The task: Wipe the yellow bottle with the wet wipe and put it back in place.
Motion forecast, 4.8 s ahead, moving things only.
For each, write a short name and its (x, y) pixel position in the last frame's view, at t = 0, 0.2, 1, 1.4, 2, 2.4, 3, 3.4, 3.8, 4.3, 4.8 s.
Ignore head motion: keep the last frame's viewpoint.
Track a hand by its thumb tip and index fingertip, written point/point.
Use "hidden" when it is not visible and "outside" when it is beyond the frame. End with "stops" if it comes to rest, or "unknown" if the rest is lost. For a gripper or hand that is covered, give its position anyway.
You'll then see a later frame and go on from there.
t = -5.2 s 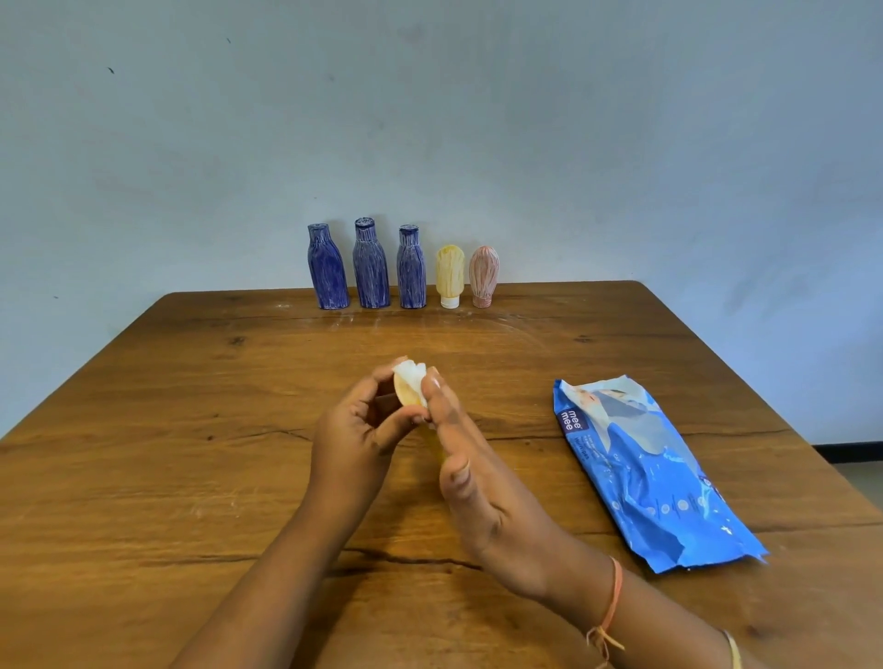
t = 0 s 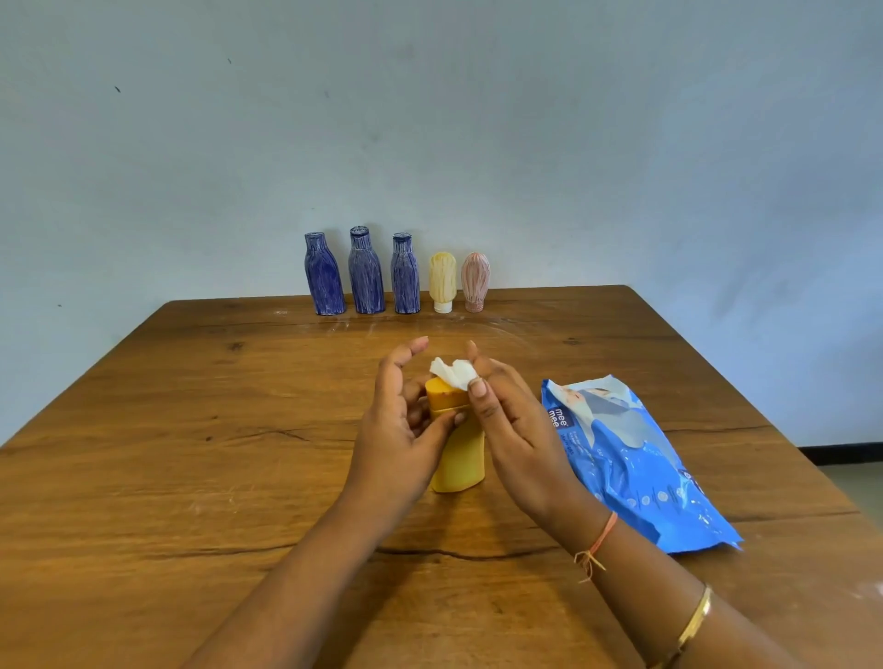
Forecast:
yellow bottle: (457, 441) (461, 434) (442, 391) (458, 418) hidden hidden (442, 403) (440, 398) (440, 398) (469, 375) (439, 402)
white wet wipe: hidden (469, 357) (516, 354) (469, 357) (433, 386) (424, 392) (463, 370) (470, 364) (464, 368) (402, 410) (491, 375)
left hand: (466, 410)/(437, 338) (459, 412)/(428, 343) (424, 416)/(404, 384) (491, 417)/(481, 380) (453, 415)/(456, 395) (446, 408)/(444, 389) (464, 415)/(451, 362) (460, 414)/(449, 356) (460, 415)/(447, 363) (440, 409)/(450, 402) (461, 410)/(446, 361)

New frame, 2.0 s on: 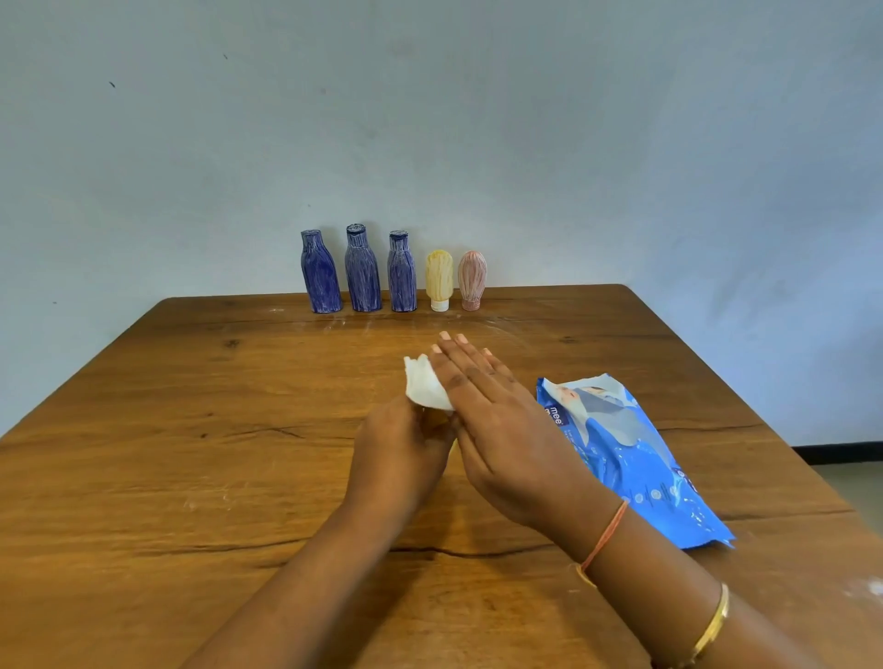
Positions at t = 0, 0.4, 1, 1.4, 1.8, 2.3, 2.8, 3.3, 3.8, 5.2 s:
yellow bottle: hidden hidden (436, 400) (433, 395) (434, 396) (463, 372) (433, 399) (413, 401) (406, 391) (415, 401)
white wet wipe: (426, 383) (418, 389) (457, 368) (464, 361) (458, 366) (396, 407) (485, 372) (490, 429) (487, 399) (439, 360)
left hand: (448, 412)/(450, 393) (440, 406)/(439, 387) (459, 412)/(445, 359) (454, 411)/(443, 354) (454, 412)/(441, 361) (434, 406)/(444, 399) (455, 407)/(440, 359) (404, 365)/(359, 356) (399, 365)/(341, 342) (429, 404)/(387, 348)
right hand: (451, 405)/(426, 343) (451, 417)/(422, 349) (469, 390)/(451, 331) (476, 386)/(458, 327) (469, 390)/(449, 330) (423, 437)/(390, 361) (495, 394)/(475, 353) (483, 415)/(463, 421) (463, 402)/(461, 395) (441, 323)/(413, 341)

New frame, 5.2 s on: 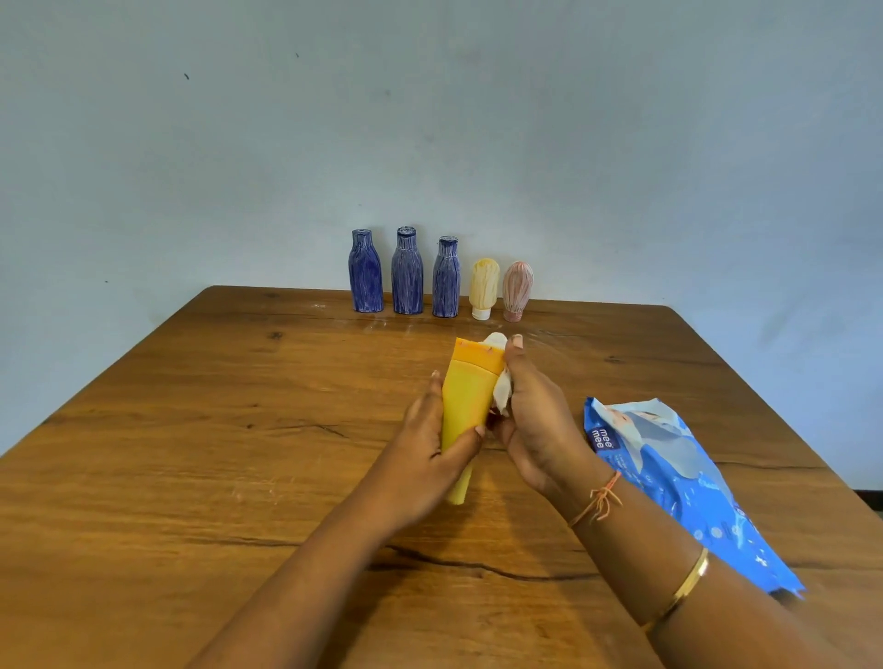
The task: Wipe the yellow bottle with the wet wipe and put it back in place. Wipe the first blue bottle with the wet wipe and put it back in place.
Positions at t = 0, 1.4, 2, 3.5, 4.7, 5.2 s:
yellow bottle: (466, 411) (307, 293) (309, 267) stops
white wet wipe: (499, 372) (493, 347) (463, 330) (471, 321) (519, 449) (473, 453)
dark blue bottle: (364, 272) (364, 272) (364, 272) (366, 275) (488, 456) (493, 464)
left hand: (489, 417)/(443, 355) (309, 296)/(293, 287) (303, 269)/(298, 257) (354, 250)/(370, 216) (454, 434)/(431, 409) (456, 461)/(440, 430)
right hand: (505, 335)/(473, 351) (501, 337)/(492, 334) (467, 320)/(458, 321) (473, 312)/(462, 312) (537, 428)/(538, 464) (496, 477)/(469, 421)

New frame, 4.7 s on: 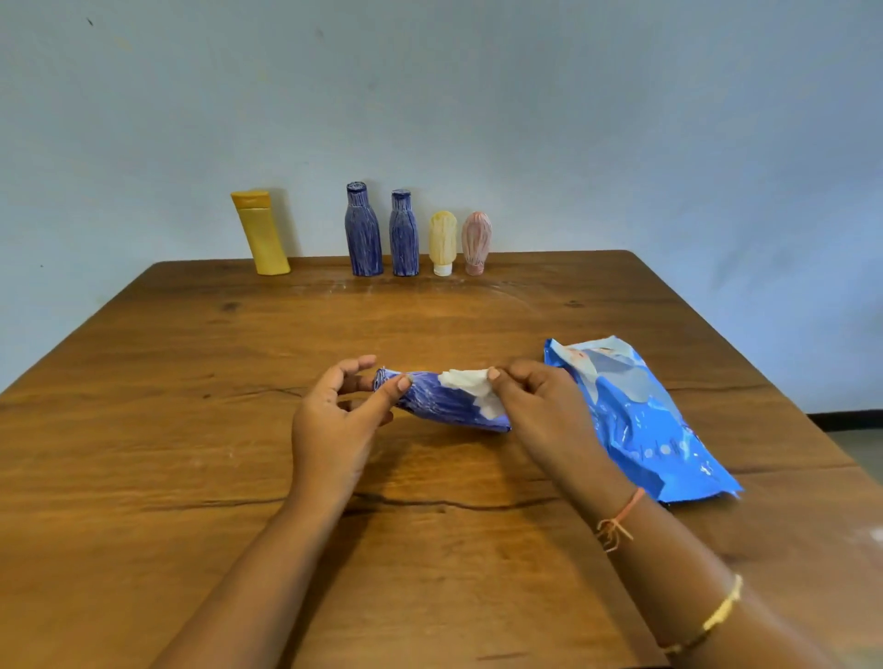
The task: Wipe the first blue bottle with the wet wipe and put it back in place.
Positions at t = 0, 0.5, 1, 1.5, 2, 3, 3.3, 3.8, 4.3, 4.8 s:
white wet wipe: (473, 388) (430, 397) (422, 396) (413, 394) (449, 383) (415, 400) (464, 379) (486, 379) (471, 382) (439, 391)
dark blue bottle: (444, 399) (451, 406) (463, 398) (483, 393) (440, 404) (475, 395) (451, 398) (454, 396) (451, 398) (435, 398)
left hand: (406, 378)/(384, 357) (410, 404)/(394, 377) (417, 413)/(399, 381) (423, 419)/(406, 380) (427, 416)/(408, 380) (433, 423)/(407, 381) (425, 422)/(409, 383) (420, 417)/(402, 381) (418, 419)/(402, 384) (411, 413)/(398, 387)
right hand: (491, 366)/(492, 400) (454, 418)/(424, 366) (429, 414)/(394, 358) (429, 407)/(406, 352) (461, 401)/(441, 348) (430, 416)/(410, 348) (476, 399)/(461, 346) (503, 401)/(483, 350) (490, 402)/(467, 351) (459, 411)/(435, 355)

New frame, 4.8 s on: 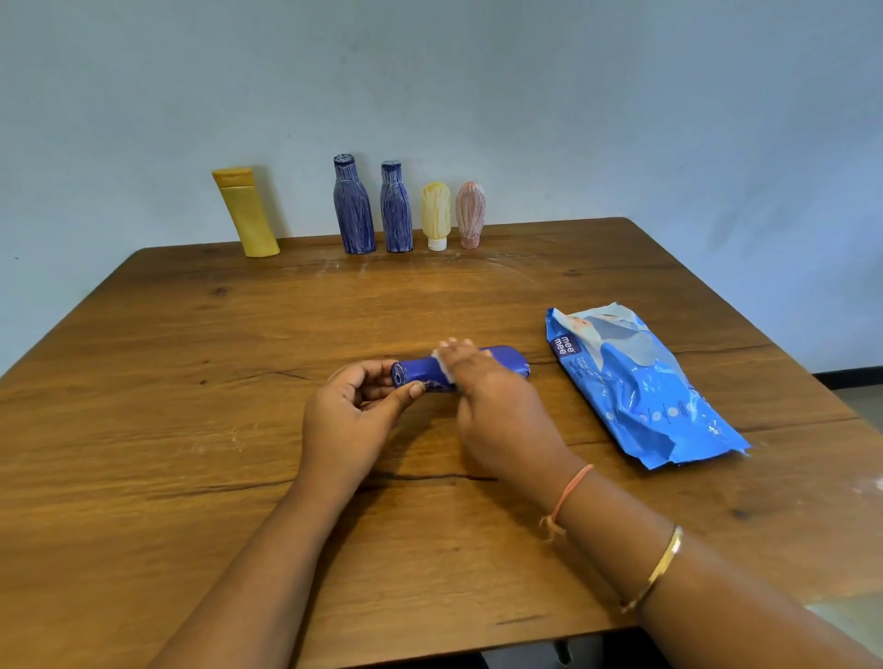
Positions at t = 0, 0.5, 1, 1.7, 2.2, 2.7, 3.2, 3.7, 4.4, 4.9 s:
white wet wipe: (443, 364) (485, 351) (484, 345) (488, 343) (487, 340) (475, 344) (462, 350) (474, 354) (489, 359) (494, 355)
dark blue bottle: (439, 372) (451, 366) (451, 367) (446, 364) (444, 364) (489, 353) (481, 357) (452, 374) (456, 382) (489, 373)
left hand: (416, 388)/(401, 362) (417, 387)/(401, 337) (414, 390)/(406, 346) (410, 381)/(396, 354) (406, 379)/(396, 353) (410, 384)/(400, 357) (406, 387)/(400, 357) (410, 370)/(402, 368) (419, 396)/(415, 359) (427, 406)/(422, 368)
right hand: (465, 384)/(437, 328) (500, 369)/(477, 328) (501, 358)/(480, 321) (502, 350)/(482, 301) (501, 350)/(478, 303) (438, 375)/(402, 319) (412, 385)/(383, 325) (496, 358)/(466, 324) (500, 364)/(484, 329) (423, 393)/(404, 329)

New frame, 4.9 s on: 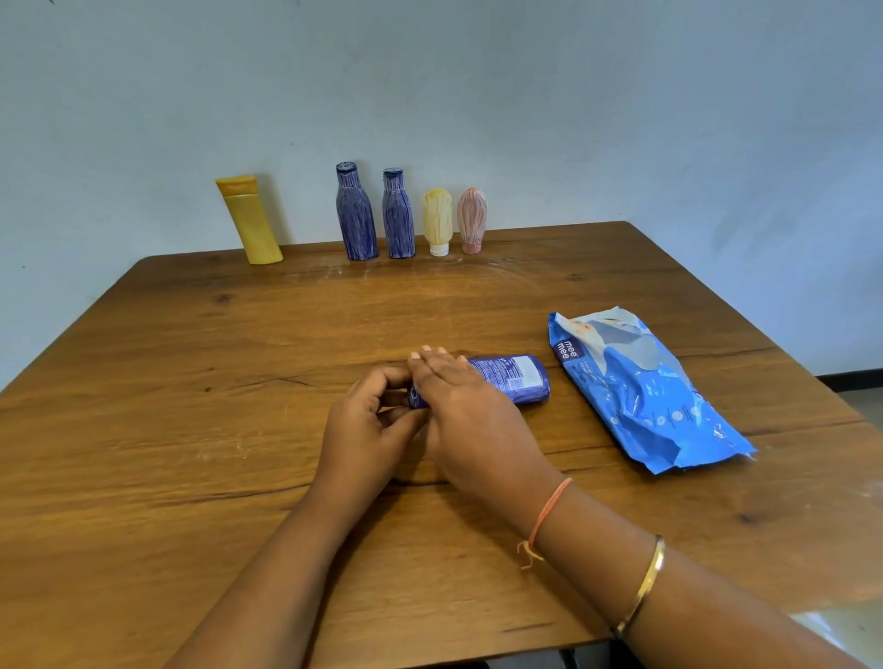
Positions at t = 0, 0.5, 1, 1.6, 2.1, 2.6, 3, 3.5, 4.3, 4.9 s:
dark blue bottle: (493, 378) (496, 375) (470, 379) (469, 381) (497, 372) (470, 381) (468, 380) (501, 367) (508, 366) (495, 371)
left hand: (431, 411)/(426, 373) (429, 412)/(423, 371) (436, 410)/(422, 372) (436, 411)/(421, 377) (434, 418)/(423, 385) (440, 412)/(439, 368) (433, 405)/(428, 365) (436, 411)/(425, 377) (440, 414)/(429, 381) (425, 409)/(427, 391)
right hand: (427, 399)/(408, 335) (434, 397)/(419, 334) (518, 365)/(502, 323) (506, 372)/(489, 323) (435, 400)/(421, 339) (510, 367)/(490, 326) (514, 373)/(501, 329) (459, 394)/(438, 337) (453, 399)/(428, 341) (421, 417)/(396, 356)

